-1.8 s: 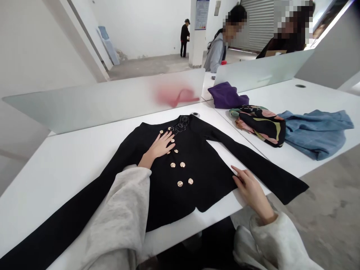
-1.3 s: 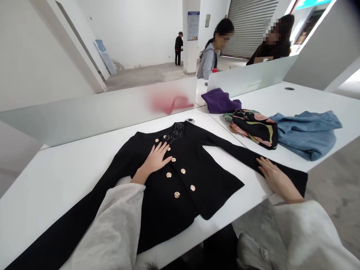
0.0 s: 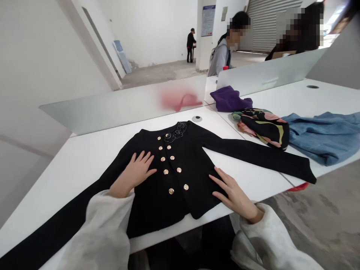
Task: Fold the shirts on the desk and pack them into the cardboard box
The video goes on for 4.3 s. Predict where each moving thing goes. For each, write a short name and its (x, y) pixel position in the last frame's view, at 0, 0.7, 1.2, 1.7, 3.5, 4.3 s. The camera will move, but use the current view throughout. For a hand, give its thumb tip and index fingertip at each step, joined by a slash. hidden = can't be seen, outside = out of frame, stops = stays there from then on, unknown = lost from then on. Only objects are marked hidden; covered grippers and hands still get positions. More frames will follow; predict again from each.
left hand: (157, 166)/(155, 155) (135, 231)/(133, 218) (145, 232)/(146, 213) (164, 215)/(171, 204) (125, 218)/(144, 209) (164, 231)/(161, 213)
right hand: (214, 191)/(209, 175) (223, 193)/(219, 179) (231, 195)/(220, 182) (209, 210)/(194, 195) (179, 232)/(169, 220) (222, 202)/(218, 181)

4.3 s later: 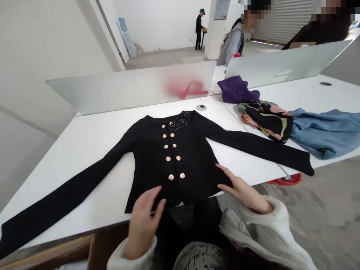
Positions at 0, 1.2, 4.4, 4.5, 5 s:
left hand: (164, 202)/(162, 188) (185, 203)/(184, 188) (152, 172)/(161, 162) (146, 172)/(156, 162) (153, 175)/(162, 166)
right hand: (219, 183)/(216, 166) (191, 128)/(193, 120) (195, 126)/(187, 114) (176, 156)/(165, 149) (211, 120)/(210, 119)

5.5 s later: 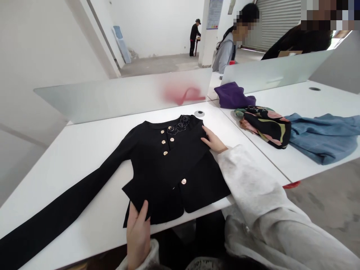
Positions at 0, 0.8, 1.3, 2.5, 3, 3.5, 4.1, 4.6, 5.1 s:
black top with gold buttons: (173, 163) (174, 163) (174, 163) (181, 161) (179, 162) (179, 161) (177, 161) (171, 159) (171, 159)
right hand: (202, 137)/(202, 124) (198, 140)/(193, 130) (202, 131)/(204, 125) (158, 179)/(147, 174) (161, 179)/(151, 177) stops

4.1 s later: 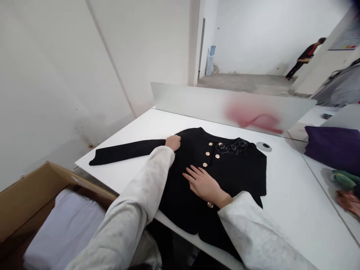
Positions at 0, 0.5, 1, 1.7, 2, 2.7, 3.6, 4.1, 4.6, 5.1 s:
black top with gold buttons: (214, 178) (209, 172) (209, 172) (209, 172) (209, 172) (209, 172) (209, 172) (209, 172) (207, 170) (206, 167)
left hand: (183, 141)/(181, 140) (179, 141)/(183, 137) (168, 138)/(162, 134) (129, 146)/(127, 145) (141, 148)/(137, 144) (140, 148)/(136, 144) (138, 146)/(136, 142) (112, 152)/(97, 152) (114, 145)/(112, 141) (218, 230)/(233, 221)
right hand: (190, 183)/(182, 174) (190, 183)/(182, 173) (190, 182)/(184, 173) (190, 182)/(183, 173) (190, 184)/(184, 171) (184, 135)/(187, 131) (185, 131)/(190, 127) (194, 181)/(187, 170) (200, 208)/(193, 190) (244, 174)/(218, 172)

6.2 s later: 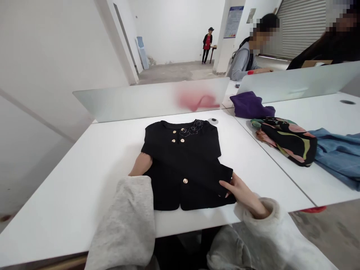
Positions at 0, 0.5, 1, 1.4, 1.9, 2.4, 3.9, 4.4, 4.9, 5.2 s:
black top with gold buttons: (181, 162) (181, 162) (184, 163) (184, 163) (184, 163) (184, 163) (186, 167) (189, 170) (190, 174) (190, 184)
left hand: (151, 156)/(154, 153) (137, 152)/(142, 151) (157, 157)/(155, 148) (160, 160)/(158, 151) (237, 229)/(234, 200) (248, 203)/(234, 176) (219, 177)/(222, 170) (167, 192)/(164, 181) (151, 212)/(147, 197) (154, 236)/(155, 214)
right hand: (220, 178)/(220, 171) (224, 177)/(224, 164) (198, 191)/(195, 175) (209, 192)/(203, 177) (241, 161)/(232, 149) (215, 130)/(217, 123) (211, 126)/(209, 118) (217, 143)/(213, 134) (236, 217)/(225, 190) (239, 219)/(228, 201)

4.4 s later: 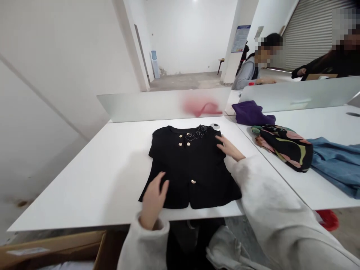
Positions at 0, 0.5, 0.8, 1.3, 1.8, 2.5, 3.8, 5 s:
black top with gold buttons: (188, 165) (189, 168) (188, 178) (194, 190) (201, 175) (189, 157) stops
left hand: (167, 181)/(166, 173) (153, 197)/(150, 186) (153, 220)/(156, 201) (148, 232)/(158, 230) (155, 188)/(156, 185) (164, 141)/(163, 141) (176, 157)/(172, 149) (173, 144)/(172, 139)
right hand: (217, 145)/(213, 137) (229, 213)/(221, 187) (233, 217)/(223, 197) (255, 222)/(238, 212) (259, 181)/(239, 180) (215, 138)/(212, 136) (208, 152)/(207, 144) (209, 140)/(207, 134)

